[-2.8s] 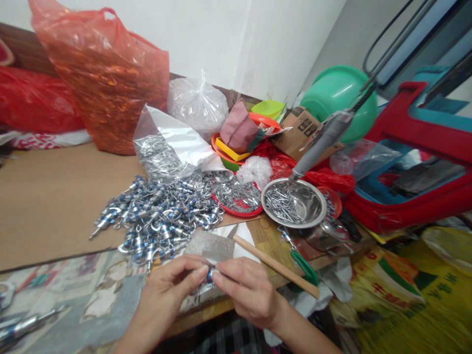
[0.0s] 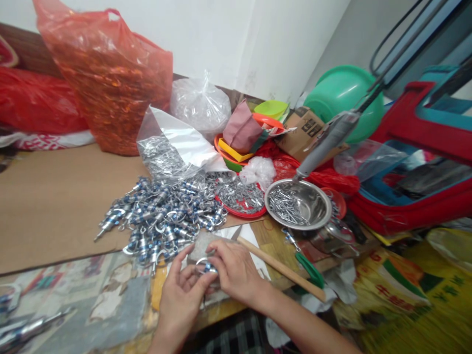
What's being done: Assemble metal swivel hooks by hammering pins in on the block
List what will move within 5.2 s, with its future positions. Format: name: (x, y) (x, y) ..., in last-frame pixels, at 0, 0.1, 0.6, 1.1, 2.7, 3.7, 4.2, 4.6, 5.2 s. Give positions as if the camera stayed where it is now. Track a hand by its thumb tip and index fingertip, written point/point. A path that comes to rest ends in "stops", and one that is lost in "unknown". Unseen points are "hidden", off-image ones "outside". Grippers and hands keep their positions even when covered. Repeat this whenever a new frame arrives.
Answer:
wooden-handled hammer: (276, 264) (276, 264) (277, 265) (282, 262) (289, 274) stops
bunch of metal swivel hooks: (18, 325) (18, 325) (18, 325) (18, 325) outside hidden hidden hidden hidden
right hand: (215, 258)/(207, 253) (215, 258)/(208, 252) (251, 243)/(250, 234) (270, 263)/(258, 242) outside/(42, 282) (144, 282)/(138, 268) (236, 204)/(232, 201) (240, 200)/(235, 198) (248, 228)/(245, 225)

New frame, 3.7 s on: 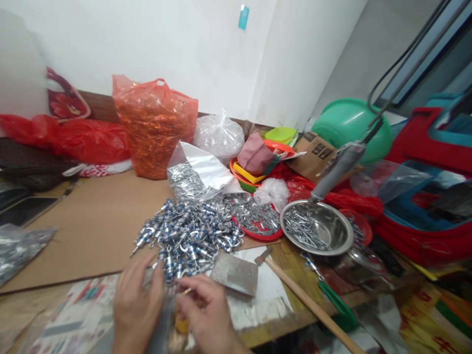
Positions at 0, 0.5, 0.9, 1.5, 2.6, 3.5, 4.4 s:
silver swivel hook with blue bands: hidden hidden (144, 247) hidden (231, 276) (234, 289) (244, 300)
left hand: (161, 261)/(156, 248) (160, 223)/(154, 224) (155, 245)/(146, 240) unknown
right hand: (178, 297)/(173, 282) (253, 225)/(249, 222) (257, 221)/(252, 219) (268, 251)/(264, 247) (242, 275)/(232, 274) (249, 294)/(236, 289) (249, 300)/(247, 295)

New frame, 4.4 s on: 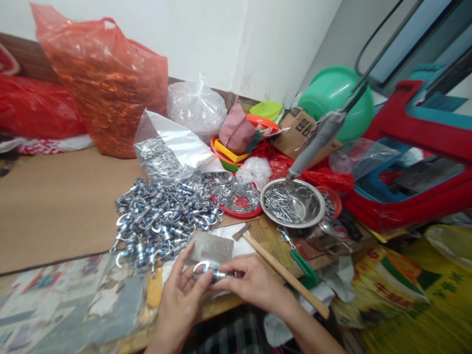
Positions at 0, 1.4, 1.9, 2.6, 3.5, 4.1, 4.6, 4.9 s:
silver swivel hook with blue bands: (214, 273) (209, 268) (207, 265) (212, 266) (210, 266) (207, 265) (209, 267) (211, 267)
left hand: (212, 271)/(192, 244) (207, 268)/(180, 264) stops
right hand: (219, 273)/(218, 269) (216, 253)/(211, 256) (210, 255)/(203, 248) (240, 244)/(237, 235) (226, 249)/(227, 230) (215, 262)/(209, 265) (224, 264)/(206, 265) (253, 255)/(250, 242)

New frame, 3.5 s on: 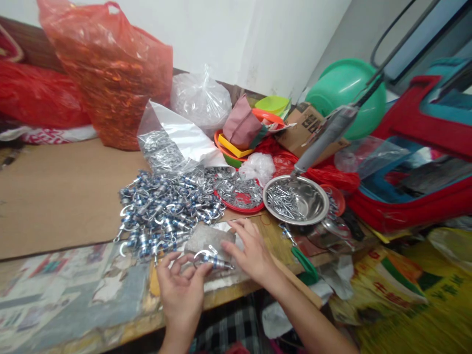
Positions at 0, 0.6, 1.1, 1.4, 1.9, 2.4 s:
wooden-handled hammer: (280, 266) (280, 266) (280, 266) (275, 262) (267, 271) (281, 259)
left hand: (208, 261)/(179, 254) (208, 262)/(179, 255) (208, 262)/(180, 255) (208, 262)/(179, 255) (209, 262)/(179, 254) (209, 260)/(197, 249)
right hand: (229, 243)/(230, 225) (217, 255)/(211, 258) (226, 257)/(209, 258) (255, 251)/(252, 237) (260, 267)/(239, 250) (262, 251)/(258, 235)

